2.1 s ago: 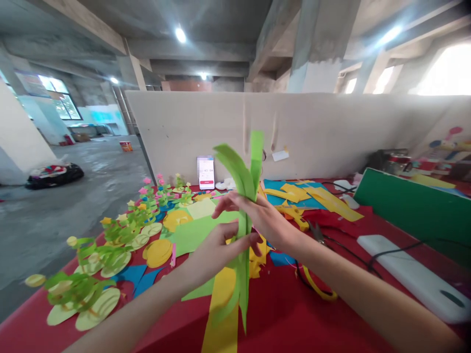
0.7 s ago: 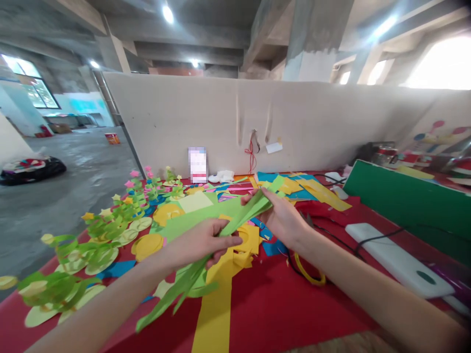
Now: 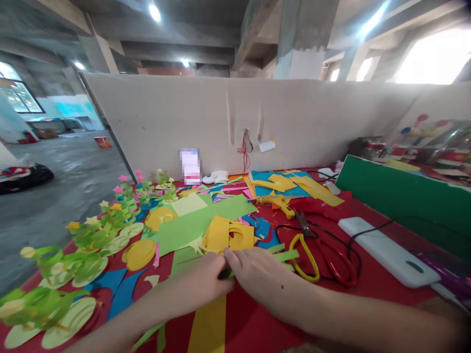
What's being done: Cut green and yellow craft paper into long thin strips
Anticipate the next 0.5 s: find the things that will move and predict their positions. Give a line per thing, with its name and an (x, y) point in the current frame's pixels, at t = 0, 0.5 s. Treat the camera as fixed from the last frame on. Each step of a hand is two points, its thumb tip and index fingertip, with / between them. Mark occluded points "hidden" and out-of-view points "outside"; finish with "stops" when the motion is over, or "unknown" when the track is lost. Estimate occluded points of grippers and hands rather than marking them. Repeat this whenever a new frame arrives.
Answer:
bundle of green paper strips: (227, 272) (222, 257)
left hand: (233, 278)/(227, 284) (216, 266)/(206, 282)
right hand: (248, 270)/(228, 261) (251, 235)/(250, 241)

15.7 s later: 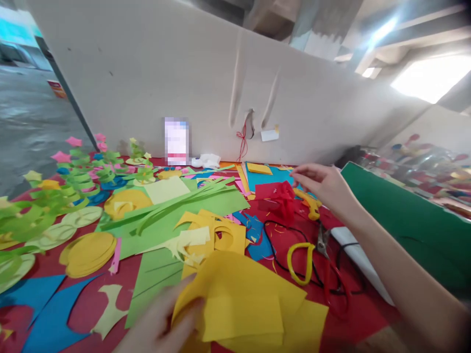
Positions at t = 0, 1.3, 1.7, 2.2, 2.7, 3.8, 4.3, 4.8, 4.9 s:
bunch of yellow paper sheets: (243, 304) (274, 279) stops
red paper scrap: (276, 200) (285, 213) (284, 212) (288, 215) (286, 214) (277, 210) (280, 214) (276, 213) (276, 216)
left hand: (199, 293)/(207, 290) (291, 219)/(284, 210) (288, 215)/(286, 210) (295, 216)/(294, 211) (295, 217)/(294, 213) (289, 206)/(287, 203) (284, 220)/(286, 221) (276, 224)/(281, 224) (275, 226)/(281, 224)
right hand: (295, 176)/(291, 177) (308, 214)/(310, 209) (308, 214)/(310, 209) (308, 214)/(312, 209) (307, 214)/(311, 209) (306, 214)/(309, 209) (307, 214)/(310, 210) (303, 212)/(301, 210) (289, 229)/(287, 226)

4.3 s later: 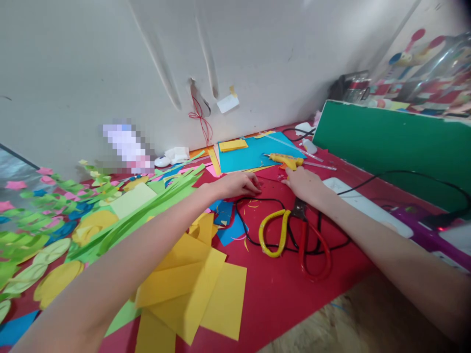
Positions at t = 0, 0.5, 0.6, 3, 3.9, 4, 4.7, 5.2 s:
yellow hot glue gun: (287, 161) (287, 161) (287, 161) hidden (304, 142) (305, 154) (303, 156) (310, 144)
red paper scrap: (254, 188) (249, 189) (249, 193) (208, 212) stops
left hand: (256, 194)/(260, 194) (246, 202)/(253, 199) (245, 204)/(252, 200) (241, 178)/(241, 168) (240, 176)/(240, 168) (240, 176)/(240, 167) (241, 171)/(240, 164) (304, 174)/(302, 167)
right hand: (283, 180)/(288, 174) (271, 180)/(272, 179) (257, 203)/(257, 200) unknown

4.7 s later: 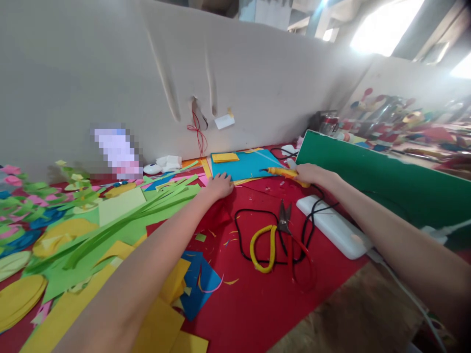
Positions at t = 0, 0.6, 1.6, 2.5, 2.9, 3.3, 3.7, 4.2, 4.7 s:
bundle of green paper strips: (131, 222) (131, 222) (131, 222) (131, 222) (131, 222) (131, 222) (123, 219) (141, 200) (173, 169)
yellow hot glue gun: (288, 175) (295, 165) (278, 184) (275, 189) (275, 189) (275, 189) (275, 189) (275, 189) hidden
left hand: (233, 184)/(232, 177) (290, 190)/(288, 184) (207, 207)/(206, 207) (76, 268)/(88, 263) (81, 275)/(95, 270) (106, 318)/(133, 291) (113, 316)/(138, 294) (141, 208)/(141, 189) (175, 173)/(171, 174)
right hand: (292, 179)/(295, 176) (296, 170)/(301, 171) (282, 184)/(285, 182) unknown

